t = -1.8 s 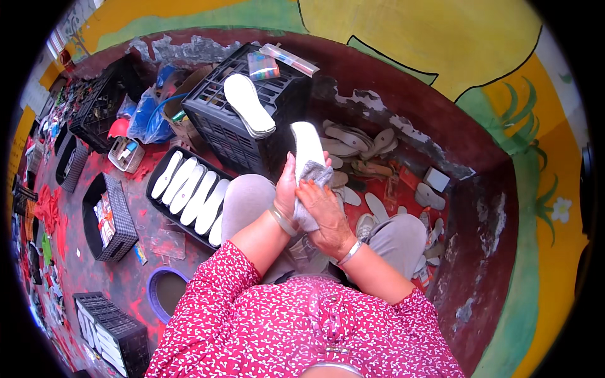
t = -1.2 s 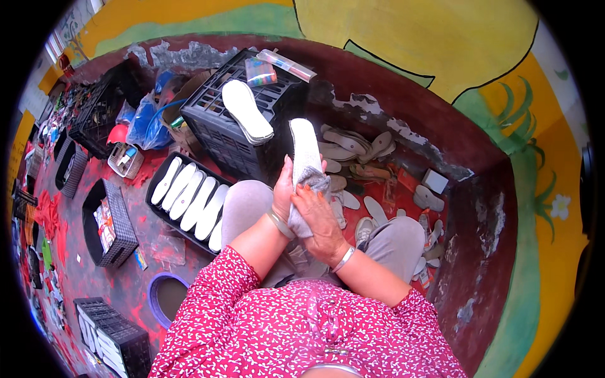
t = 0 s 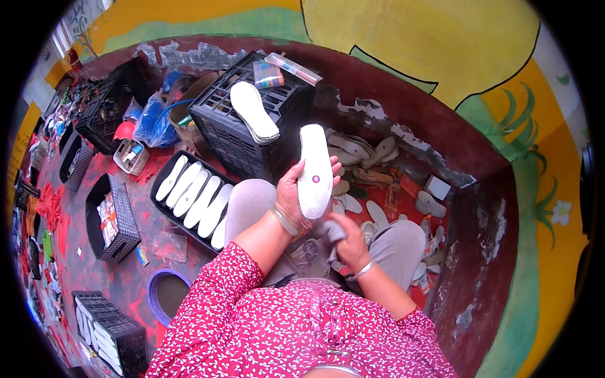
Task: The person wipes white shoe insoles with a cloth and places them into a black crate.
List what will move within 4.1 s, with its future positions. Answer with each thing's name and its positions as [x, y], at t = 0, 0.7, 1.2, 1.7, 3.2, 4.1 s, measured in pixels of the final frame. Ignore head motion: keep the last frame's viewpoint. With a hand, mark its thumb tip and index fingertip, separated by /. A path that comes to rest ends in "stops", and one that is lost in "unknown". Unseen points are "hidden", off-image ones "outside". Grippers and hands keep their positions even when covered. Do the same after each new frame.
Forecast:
white insole with red dot sticker: [315, 171] [331, 182] [159, 208] [178, 217] [187, 191] [187, 191]
grey wiping cloth: [328, 235] [347, 240] [338, 255] stops
left hand: [305, 162]/[325, 153] [325, 187]/[328, 162] [158, 214]/[153, 204] [176, 224]/[172, 215] [223, 216]/[223, 209] [222, 219]/[210, 209]
right hand: [333, 232]/[329, 216] [352, 227]/[346, 219] [344, 244]/[335, 233] [345, 245]/[338, 237] [343, 248]/[334, 239] [341, 246]/[334, 238]

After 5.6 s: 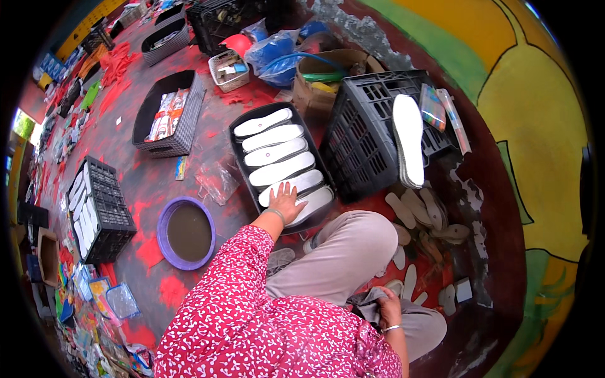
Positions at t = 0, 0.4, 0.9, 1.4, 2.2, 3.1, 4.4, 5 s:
grey wiping cloth: [369, 303] [369, 301] [370, 300] [373, 304] [371, 302] hidden [418, 294] [470, 267]
plain white insole: [408, 138] [408, 138] [408, 138] [407, 135] [399, 126] [399, 123] [411, 254] [445, 250]
left hand: [305, 203]/[294, 187] [299, 196]/[291, 180] [404, 187]/[408, 159] [403, 180]/[402, 155] [416, 146]/[396, 111] [410, 140]/[397, 111] [414, 261]/[421, 247] [448, 256]/[456, 241]

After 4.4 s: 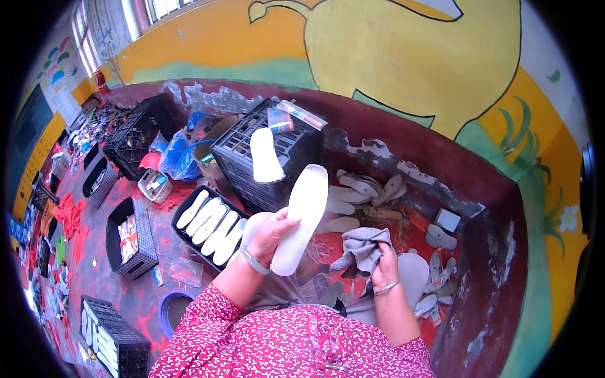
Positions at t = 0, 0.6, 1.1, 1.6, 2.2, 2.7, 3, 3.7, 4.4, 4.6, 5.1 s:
grey wiping cloth: [362, 249] [381, 195] [367, 199] [354, 204] [358, 196] [359, 206] [365, 206] [354, 197] [346, 205] [345, 207] [338, 228]
plain white insole: [302, 219] [336, 198] [344, 200] [342, 202] [339, 210] [339, 219] [341, 218] [339, 213] [334, 208] [332, 208] [322, 199]
left hand: [298, 220]/[305, 210] [335, 200]/[337, 187] [345, 185]/[348, 186] [341, 182]/[345, 184] [351, 198]/[356, 196] [351, 213]/[354, 211] [356, 214]/[355, 212] [346, 188]/[351, 191] [333, 173]/[340, 177] [332, 171]/[339, 176] [305, 157]/[314, 161]
right hand: [378, 239]/[371, 231] [405, 180]/[395, 174] [381, 182]/[370, 178] [359, 190]/[355, 183] [363, 188]/[359, 186] [360, 190]/[363, 197] [377, 184]/[368, 195] [358, 185]/[353, 186] [343, 196]/[348, 202] [341, 199]/[345, 205] [335, 217]/[331, 221]

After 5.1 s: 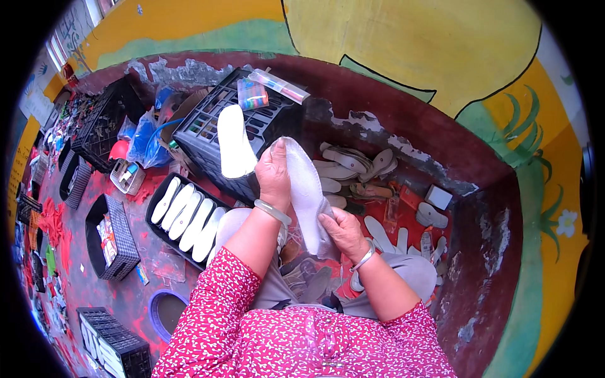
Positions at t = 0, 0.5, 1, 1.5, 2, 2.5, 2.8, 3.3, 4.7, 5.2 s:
grey wiping cloth: [326, 227] [329, 206] [325, 222] [360, 210] [377, 207] [368, 197] [368, 187] [373, 194] [331, 205] [321, 229]
plain white insole: [306, 196] [317, 162] [301, 154] [344, 151] [343, 217] [341, 208] [344, 219] [332, 210] [325, 208] [315, 199]
left hand: [283, 143]/[294, 146] [326, 170]/[331, 170] [310, 155]/[316, 156] [334, 171]/[340, 174] [361, 212]/[354, 205] [350, 185]/[354, 188] [355, 195]/[359, 199] [337, 177]/[343, 183] [328, 170]/[334, 172] [308, 152]/[316, 154]
right hand: [322, 214]/[318, 217] [332, 186]/[327, 189] [323, 204]/[317, 204] [373, 185]/[371, 180] [377, 188]/[384, 190] [377, 183]/[372, 177] [370, 179]/[363, 182] [399, 173]/[382, 171] [337, 197]/[333, 205] [329, 218]/[329, 225]

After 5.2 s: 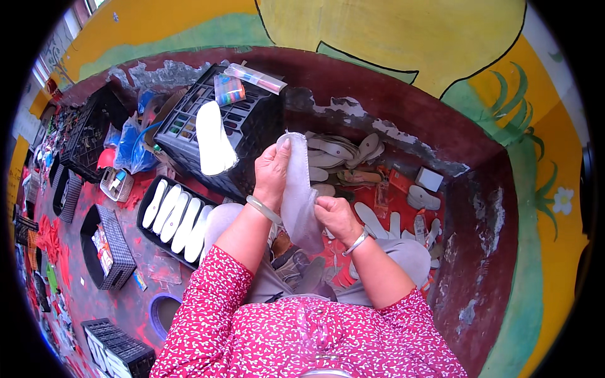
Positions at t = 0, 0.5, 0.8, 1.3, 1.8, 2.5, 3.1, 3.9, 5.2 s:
grey wiping cloth: [306, 219] [315, 215] [312, 210] [319, 222] [319, 201] [323, 209] [359, 211] [349, 190] [352, 189]
plain white insole: [297, 189] [301, 159] [298, 147] [258, 136] [292, 145] [289, 150] [272, 143] [335, 186] [313, 165]
left hand: [286, 142]/[295, 144] [294, 148]/[302, 149] [299, 150]/[305, 150] [254, 134]/[261, 129] [294, 150]/[300, 147] [287, 144]/[299, 144] [268, 137]/[281, 137] [332, 183]/[339, 185] [312, 163]/[325, 159]
right hand: [314, 207]/[314, 214] [321, 202]/[314, 200] [320, 191]/[314, 184] [327, 200]/[319, 199] [325, 180]/[318, 174] [323, 186]/[319, 184] [370, 188]/[358, 186] [356, 170]/[343, 172] [378, 161]/[351, 167]

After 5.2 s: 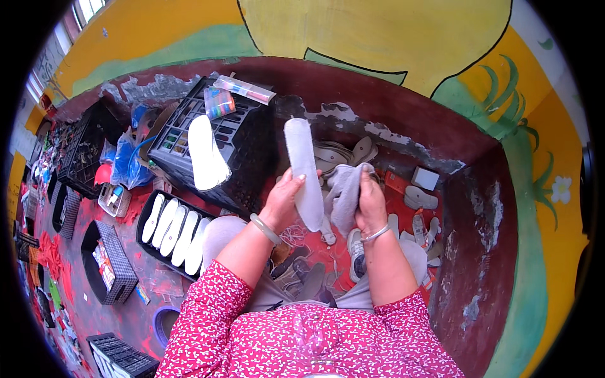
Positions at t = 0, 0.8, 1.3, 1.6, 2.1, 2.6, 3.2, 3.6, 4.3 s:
grey wiping cloth: [344, 196] [336, 188] [340, 185] [343, 177] [346, 182] [359, 184] [336, 190] [325, 201] [293, 276]
plain white insole: [304, 175] [302, 190] [307, 193] [310, 196] [323, 206] [330, 209] [318, 193] [306, 182] [275, 163]
left hand: [302, 172]/[315, 168] [306, 174]/[305, 174] [313, 182]/[314, 169] [316, 187]/[317, 174] [332, 203]/[334, 193] [336, 207]/[339, 203] [319, 182]/[323, 182] [302, 169]/[306, 170] [266, 155]/[272, 159]
right hand: [368, 166]/[342, 174] [358, 168]/[338, 167] [359, 168]/[337, 164] [356, 171]/[346, 160] [344, 175]/[340, 173] [367, 168]/[352, 169] [330, 176]/[322, 176] [315, 193]/[309, 192] [289, 270]/[285, 266]

